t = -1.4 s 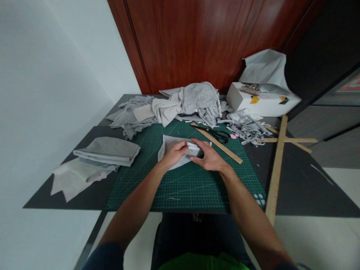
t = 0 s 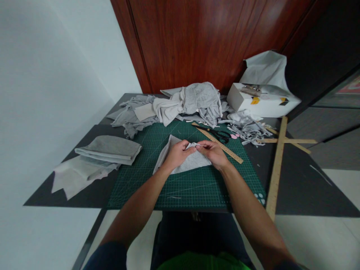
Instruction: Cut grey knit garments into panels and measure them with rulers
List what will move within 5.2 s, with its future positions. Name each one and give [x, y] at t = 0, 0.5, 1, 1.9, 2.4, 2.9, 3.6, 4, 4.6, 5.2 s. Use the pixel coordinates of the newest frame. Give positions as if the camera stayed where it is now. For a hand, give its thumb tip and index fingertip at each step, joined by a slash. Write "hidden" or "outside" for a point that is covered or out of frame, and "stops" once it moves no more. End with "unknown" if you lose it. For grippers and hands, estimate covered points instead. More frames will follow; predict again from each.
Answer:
light grey knit fabric panel: [184, 159] [186, 161] [186, 162] [191, 152] [199, 149] [196, 156] stops
left hand: [196, 148]/[190, 151] [193, 149]/[194, 145] [193, 151]/[194, 141] [187, 163]/[187, 161] [172, 153]/[176, 148] [173, 139]/[169, 137] [177, 141]/[172, 137] [171, 135]/[168, 138] [170, 135]/[168, 134] [167, 137]/[164, 137]
right hand: [194, 148]/[195, 148] [193, 148]/[193, 149] [193, 149]/[194, 148] [212, 135]/[212, 139] [227, 131]/[229, 138] [221, 134]/[222, 141] [217, 135]/[219, 139] [220, 135]/[221, 139] [220, 138]/[221, 138] [220, 134]/[220, 137]

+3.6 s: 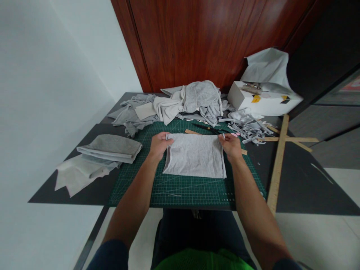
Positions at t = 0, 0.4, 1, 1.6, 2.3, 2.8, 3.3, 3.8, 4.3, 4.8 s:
left hand: [177, 140]/[172, 136] [172, 134]/[168, 136] [170, 134]/[168, 133] [167, 136]/[165, 135] [165, 140]/[167, 141] [165, 139]/[165, 141] unknown

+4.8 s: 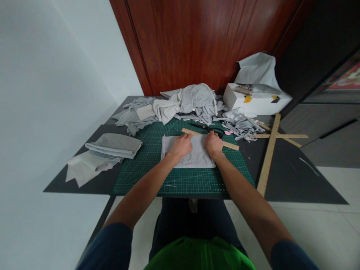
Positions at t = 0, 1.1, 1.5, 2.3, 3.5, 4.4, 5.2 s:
left hand: [186, 142]/[189, 139] [197, 148]/[198, 141] [197, 148]/[198, 141] [198, 148]/[199, 141] [198, 148]/[199, 141] [179, 143]/[184, 140] [163, 169]/[163, 156]
right hand: [210, 136]/[209, 136] [213, 166]/[215, 166] [219, 162]/[216, 164] [205, 154]/[210, 149] [221, 150]/[217, 149] [184, 151]/[181, 149] [179, 155]/[177, 147]

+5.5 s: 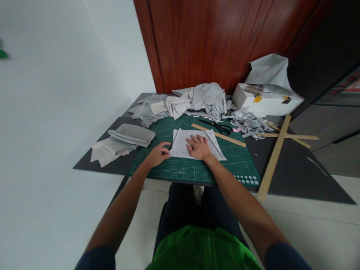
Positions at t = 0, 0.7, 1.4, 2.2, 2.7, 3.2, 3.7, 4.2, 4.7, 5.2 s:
left hand: [170, 156]/[171, 146] [176, 147]/[180, 144] [177, 140]/[173, 140] [173, 141]/[175, 133] [173, 141]/[177, 141] [168, 144]/[171, 142] [184, 138]/[177, 130] [175, 133]/[175, 133] [180, 129]/[178, 130] [175, 128]/[171, 125]

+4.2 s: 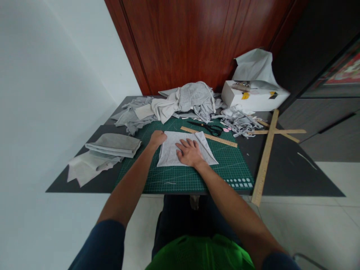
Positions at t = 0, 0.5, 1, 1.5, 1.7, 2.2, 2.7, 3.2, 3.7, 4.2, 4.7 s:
left hand: [164, 139]/[164, 139] [169, 135]/[166, 135] [163, 134]/[159, 131] [163, 136]/[160, 132] [163, 136]/[161, 134] [164, 137]/[161, 134] [164, 136]/[162, 134] [164, 136]/[161, 135] stops
right hand: [178, 151]/[176, 144] [178, 151]/[176, 144] [178, 151]/[177, 144] [185, 144]/[184, 139] [199, 139]/[199, 135] [203, 138]/[205, 136] [204, 139]/[204, 128] [206, 132]/[210, 131] [211, 131]/[211, 135] [209, 133]/[211, 134] [213, 136]/[212, 137]

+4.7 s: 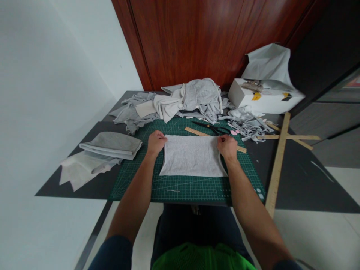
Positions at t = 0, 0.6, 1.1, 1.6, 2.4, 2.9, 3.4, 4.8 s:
short wooden ruler: [200, 133] [200, 133] [216, 143] [216, 142] [197, 152] [197, 152] [197, 151] [206, 146]
left hand: [165, 140]/[164, 138] [168, 142]/[173, 143] [176, 145]/[175, 144] [177, 148]/[176, 146] [165, 150]/[169, 147] [169, 149]/[173, 146] [168, 150]/[171, 146] [165, 149]/[167, 145]
right hand: [220, 138]/[218, 139] [221, 144]/[217, 142] [221, 143]/[218, 138] [221, 139]/[218, 137] [199, 151]/[197, 144] [201, 151]/[198, 146] [214, 150]/[211, 145] [218, 150]/[217, 145]

